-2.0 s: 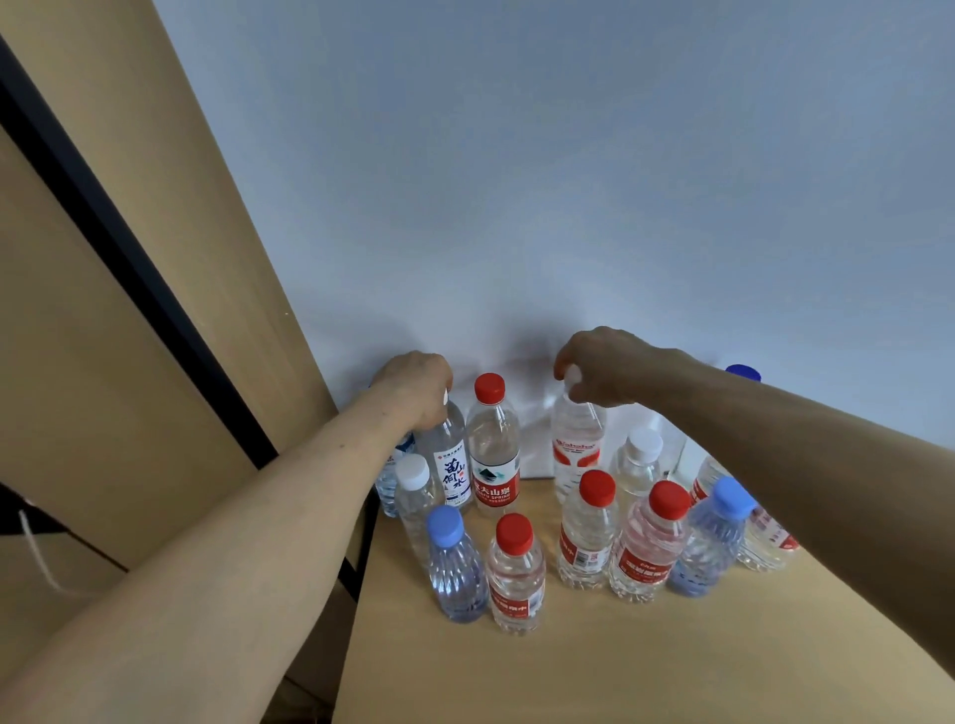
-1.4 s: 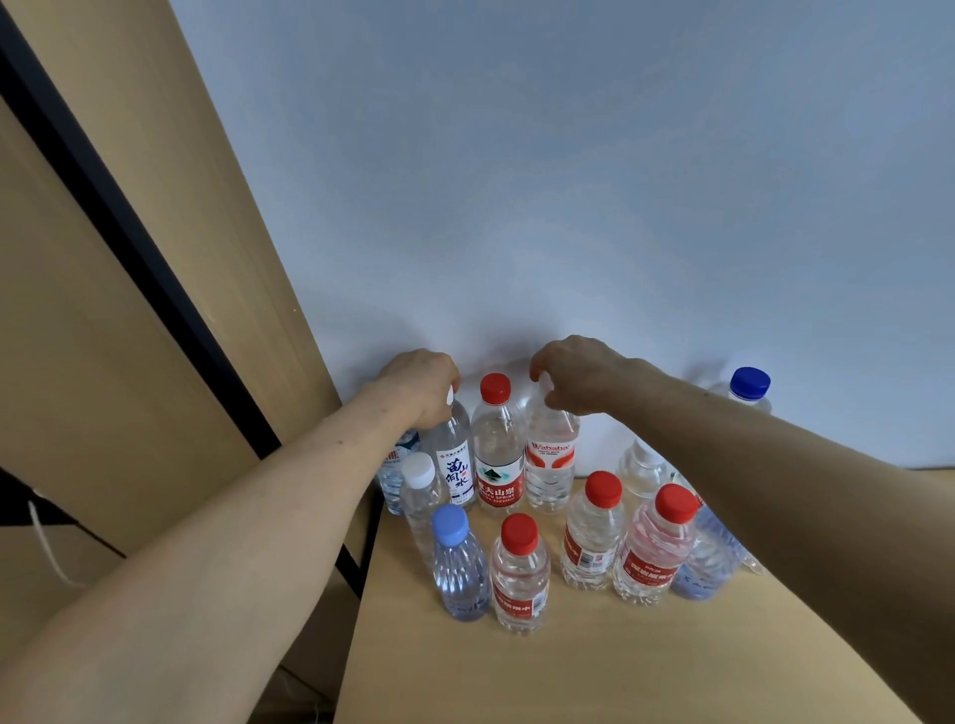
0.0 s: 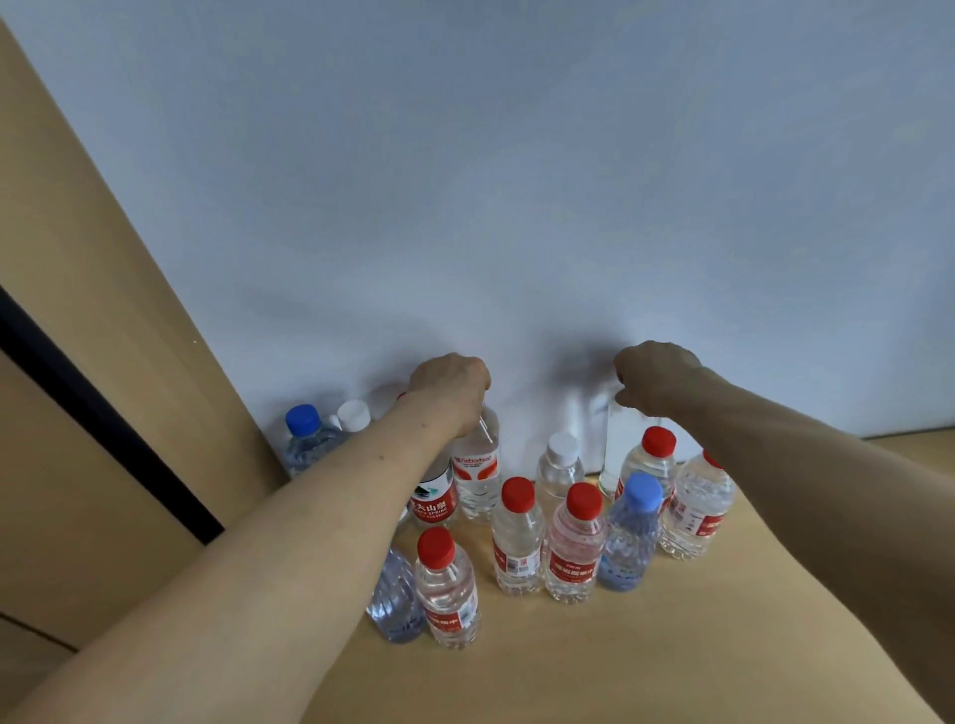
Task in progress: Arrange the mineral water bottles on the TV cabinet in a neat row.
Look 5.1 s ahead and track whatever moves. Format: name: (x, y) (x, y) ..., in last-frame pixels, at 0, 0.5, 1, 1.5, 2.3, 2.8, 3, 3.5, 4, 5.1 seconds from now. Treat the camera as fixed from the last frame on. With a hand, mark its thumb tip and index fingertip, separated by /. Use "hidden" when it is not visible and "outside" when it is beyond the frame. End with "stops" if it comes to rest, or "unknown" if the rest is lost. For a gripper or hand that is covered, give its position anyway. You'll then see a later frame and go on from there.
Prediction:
tall white-capped bottle with red and white label: (476, 463) (475, 463) (475, 462) (475, 462) (473, 427) stops
tall clear bottle with dark blue cap: (625, 436) (528, 441) (526, 444) (522, 446) (527, 420) stops
left hand: (467, 400)/(477, 390) (466, 399)/(480, 380) (466, 399)/(478, 384) (465, 399)/(480, 382) (341, 537)/(351, 486) outside outside outside outside outside
right hand: (620, 393)/(626, 379) (539, 388)/(511, 380) (532, 399)/(526, 385) (521, 397)/(502, 384) (428, 525)/(410, 488) outside outside outside outside outside

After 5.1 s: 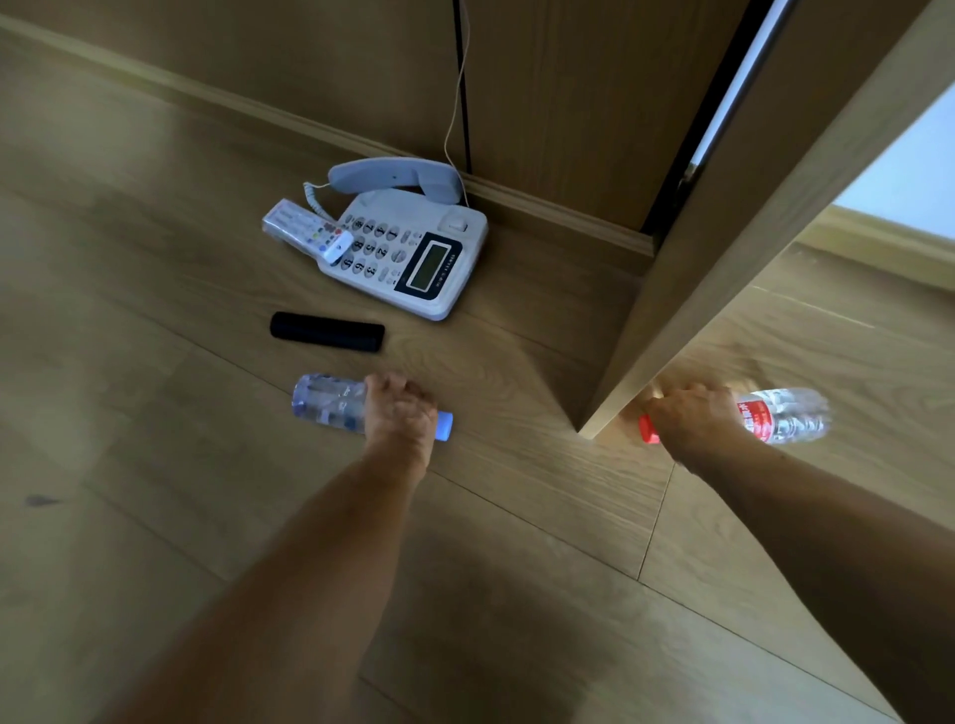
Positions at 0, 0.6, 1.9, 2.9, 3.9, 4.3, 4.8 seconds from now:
small ribbed blue bottle: (363, 408) (449, 355) hidden hidden hidden hidden hidden
small red-capped bottle with red label: (742, 418) (710, 403) hidden hidden hidden hidden hidden
left hand: (407, 436)/(415, 395) (524, 363)/(524, 323) unknown
right hand: (674, 438)/(655, 412) (725, 443)/(702, 372) unknown

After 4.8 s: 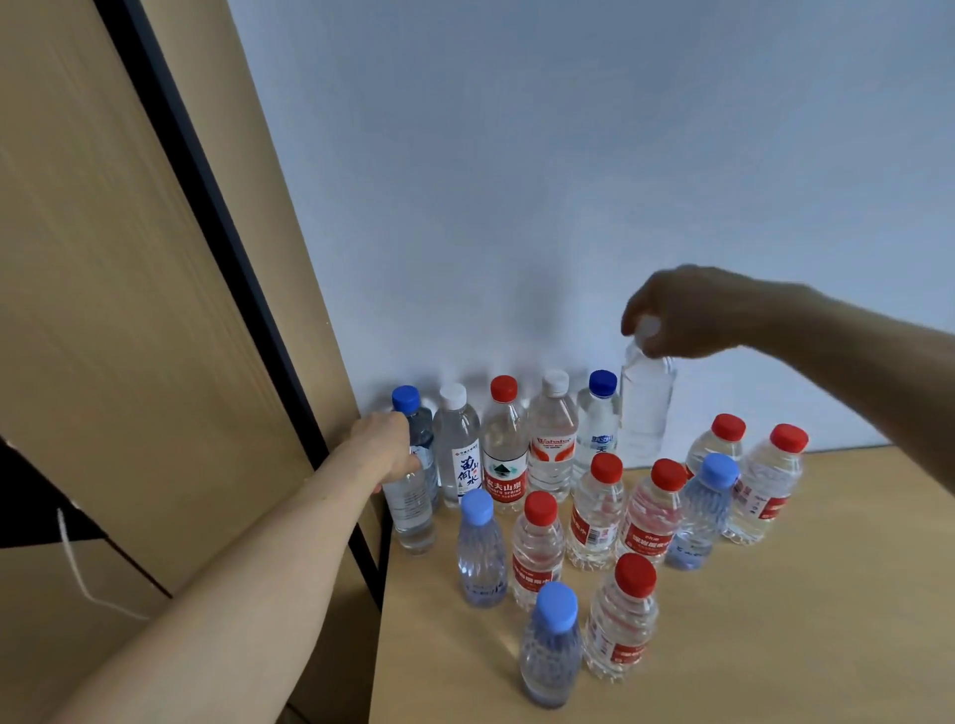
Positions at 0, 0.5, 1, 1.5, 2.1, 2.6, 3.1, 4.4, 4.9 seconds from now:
small white-capped clear bottle: (409, 502) (403, 497) (400, 497) (398, 503) (394, 510) (392, 504) (393, 498) (466, 479) (466, 479)
small white-capped clear bottle: (645, 396) (457, 429) (447, 494) (453, 497) (451, 497) (450, 493) (431, 496) (497, 471) (497, 471)
left hand: (412, 457)/(393, 446) (409, 451)/(392, 443) (409, 451)/(394, 440) (386, 472)/(392, 462) (425, 459)/(400, 461) (392, 480)/(387, 460) (395, 471)/(390, 453) (570, 527)/(546, 498) (534, 512)/(536, 511)
right hand: (642, 335)/(617, 335) (477, 364)/(450, 360) (453, 450)/(430, 444) (465, 447)/(447, 447) (465, 449)/(448, 439) (460, 450)/(449, 438) (443, 438)/(424, 429) (607, 466)/(586, 443) (610, 485)/(590, 468)

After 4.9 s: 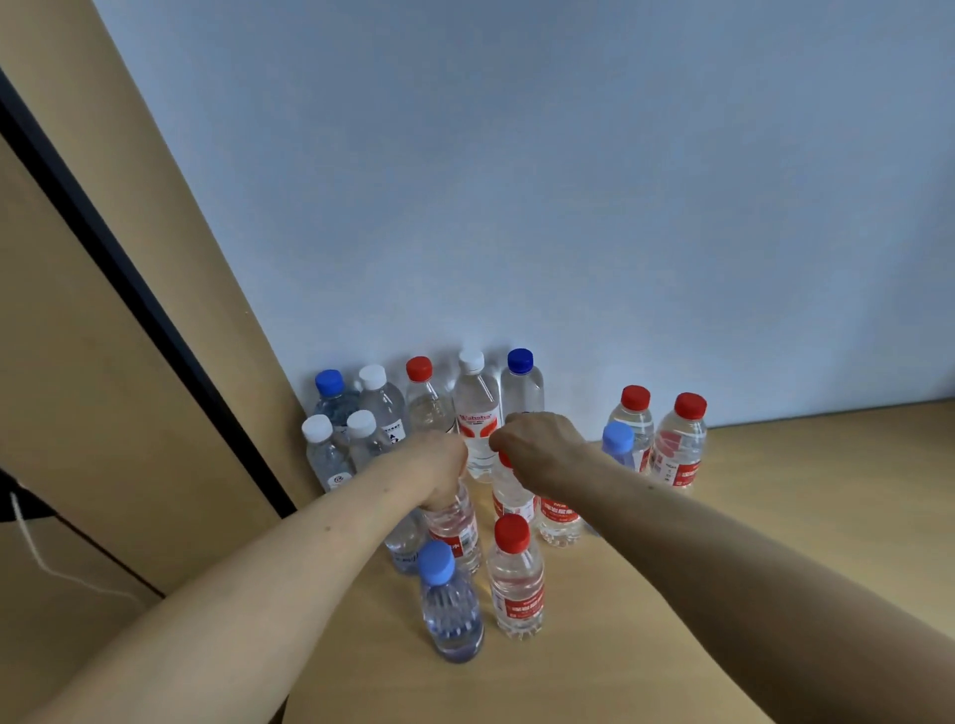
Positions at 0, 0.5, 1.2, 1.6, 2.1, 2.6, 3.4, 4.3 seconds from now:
small red-capped bottle with red label: (454, 527) (454, 527) (454, 527) (450, 526) (418, 469) (417, 471) (414, 468) (424, 471)
small red-capped bottle with red label: (512, 491) (512, 491) (512, 491) (508, 487) (472, 464) (458, 463) (460, 465) (466, 466)
small pinkish red-capped bottle: (560, 515) (560, 515) (560, 515) (560, 515) (560, 515) (560, 515) (560, 515) (531, 466)
left hand: (436, 483)/(442, 482) (578, 393)/(562, 387) (493, 438)/(482, 427) (464, 505)/(455, 487) (423, 435)/(414, 428) (418, 441)/(419, 429) (422, 432)/(423, 421) (459, 417)/(473, 396)
right hand: (513, 456)/(498, 441) (624, 386)/(608, 374) (552, 433)/(535, 399) (513, 445)/(491, 434) (469, 431)/(466, 420) (459, 429)/(460, 417) (461, 421)/(441, 406) (535, 434)/(528, 422)

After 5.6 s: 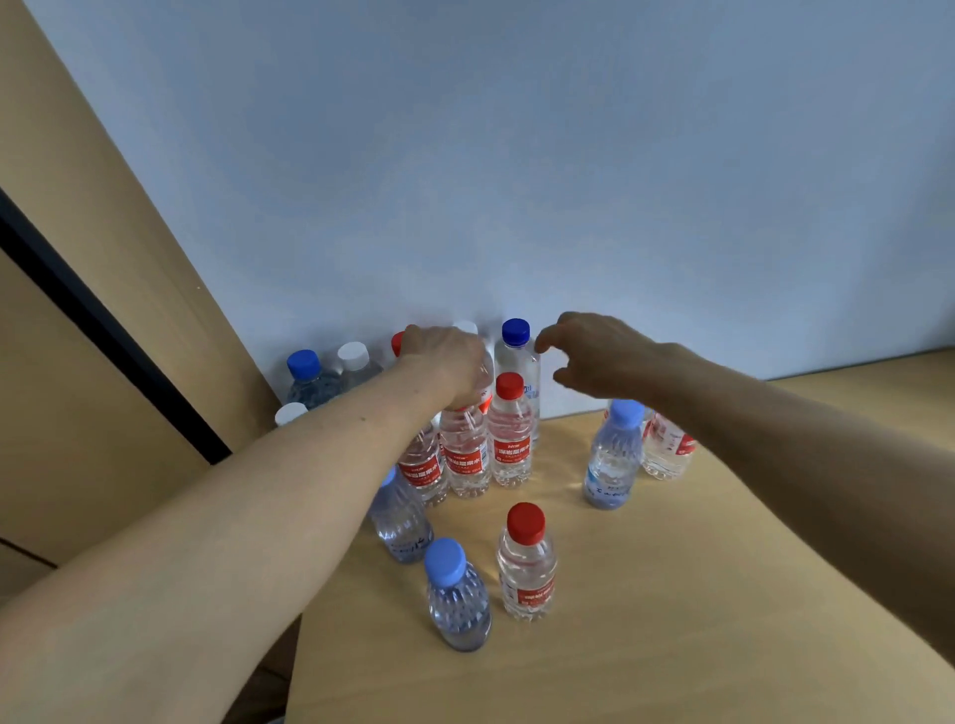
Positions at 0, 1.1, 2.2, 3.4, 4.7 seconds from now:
small red-capped bottle with red label: (634, 385) (634, 385) (631, 396) (450, 476) (436, 488)
small red-capped bottle with red label: (670, 443) (692, 436) (692, 438) (515, 464) (503, 487)
left hand: (478, 372)/(470, 362) (462, 363)/(464, 355) (464, 397)/(454, 394) (469, 473)/(458, 407) (420, 445)/(430, 408)
right hand: (556, 367)/(532, 341) (690, 375)/(656, 355) (657, 382)/(646, 364) (495, 408)/(480, 403) (497, 447)/(477, 432)

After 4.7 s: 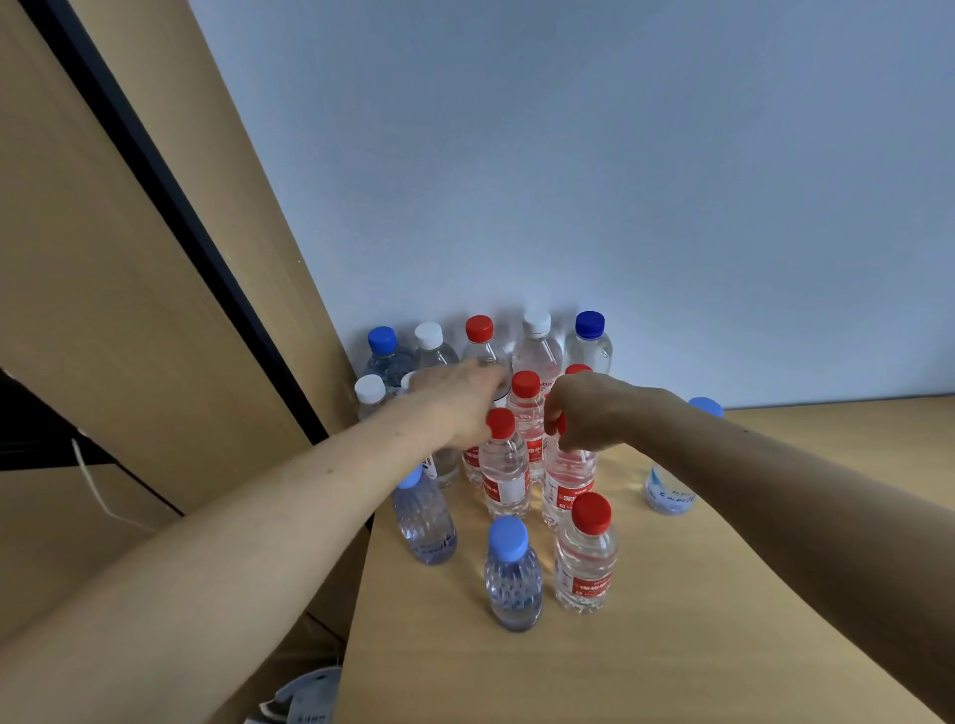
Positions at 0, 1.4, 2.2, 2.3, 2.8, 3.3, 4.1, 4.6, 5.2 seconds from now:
small ribbed blue bottle: (424, 517) (424, 517) (424, 517) (424, 517) (424, 517) (424, 517) (424, 517) (403, 552) (345, 502)
small red-capped bottle with red label: (503, 467) (479, 483) stops
small red-capped bottle with red label: (569, 475) (537, 475) (529, 471) (534, 478) (538, 484) (539, 484) (510, 502) stops
small ribbed blue bottle: (512, 576) (512, 576) (512, 576) (512, 576) (512, 576) (512, 576) (512, 576) (509, 578) (426, 497)
small red-capped bottle with red label: (585, 554) (585, 554) (585, 554) (585, 554) (584, 468) (586, 473) (587, 524) stops
left hand: (488, 425)/(499, 391) (480, 467)/(465, 446) (505, 421)/(508, 400) (526, 438)/(524, 408) (520, 442)/(519, 423) (524, 443)/(522, 416) (475, 426)/(443, 427) (397, 477)/(398, 464) (353, 452)/(361, 441)
right hand: (562, 436)/(543, 420) (521, 441)/(513, 410) (554, 515)/(558, 489) (577, 544)/(564, 505) (575, 432)/(570, 411) (570, 434)/(570, 410) (512, 457)/(514, 448) (498, 547)/(486, 522) (411, 444)/(407, 439)

